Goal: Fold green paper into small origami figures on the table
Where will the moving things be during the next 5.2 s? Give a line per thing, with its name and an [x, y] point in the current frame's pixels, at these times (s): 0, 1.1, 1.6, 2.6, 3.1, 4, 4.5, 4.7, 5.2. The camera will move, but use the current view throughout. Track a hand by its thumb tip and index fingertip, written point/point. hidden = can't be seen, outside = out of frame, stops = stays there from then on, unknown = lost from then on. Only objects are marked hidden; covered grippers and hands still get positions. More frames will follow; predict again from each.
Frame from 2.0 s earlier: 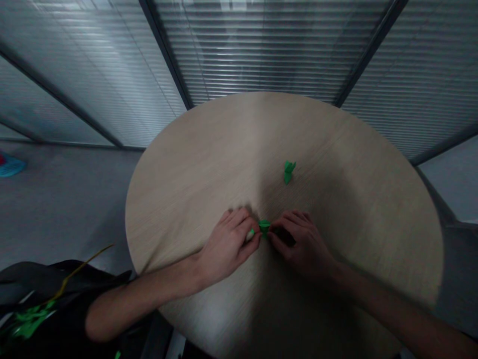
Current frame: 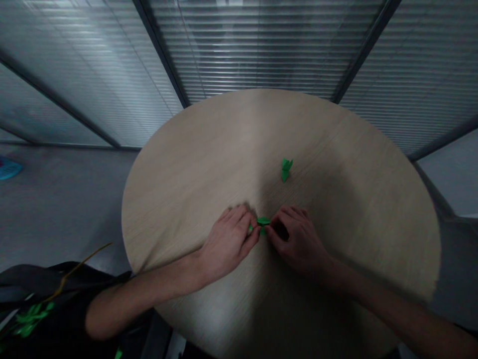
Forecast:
left hand: [259, 229]/[255, 232] [258, 230]/[255, 230] [260, 241]/[261, 234] [256, 242]/[259, 238] [254, 243]/[256, 238] [259, 234]/[261, 223] [259, 236]/[257, 224] [260, 239]/[263, 232] [256, 239]/[263, 235]
right hand: [267, 226]/[272, 230] [267, 225]/[274, 230] [268, 225]/[273, 228] [272, 226]/[271, 221] [273, 226]/[272, 222] [272, 229]/[268, 219] [272, 232]/[268, 232] [272, 234]/[266, 235] [277, 236]/[266, 235]

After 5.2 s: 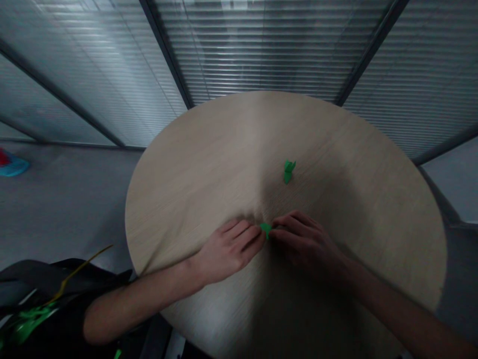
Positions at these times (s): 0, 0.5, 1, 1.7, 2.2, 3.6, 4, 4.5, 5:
right hand: [279, 239]/[269, 237] [279, 242]/[269, 239] [272, 241]/[267, 239] [271, 236]/[271, 237] stops

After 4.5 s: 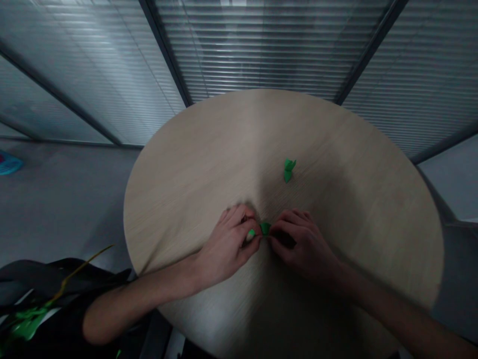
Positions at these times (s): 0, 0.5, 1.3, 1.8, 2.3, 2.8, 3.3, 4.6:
left hand: [259, 237]/[260, 239] [260, 236]/[259, 237] [258, 235]/[259, 236] [259, 236]/[263, 235] [251, 243]/[264, 235] [251, 243]/[265, 230] [257, 246]/[269, 234] [256, 239]/[259, 235]
right hand: [271, 237]/[270, 239] [271, 235]/[271, 239] [270, 233]/[275, 236] [272, 231]/[276, 226] [273, 231]/[274, 227] [278, 223]/[267, 218] [273, 233]/[274, 232] [270, 237]/[263, 232]

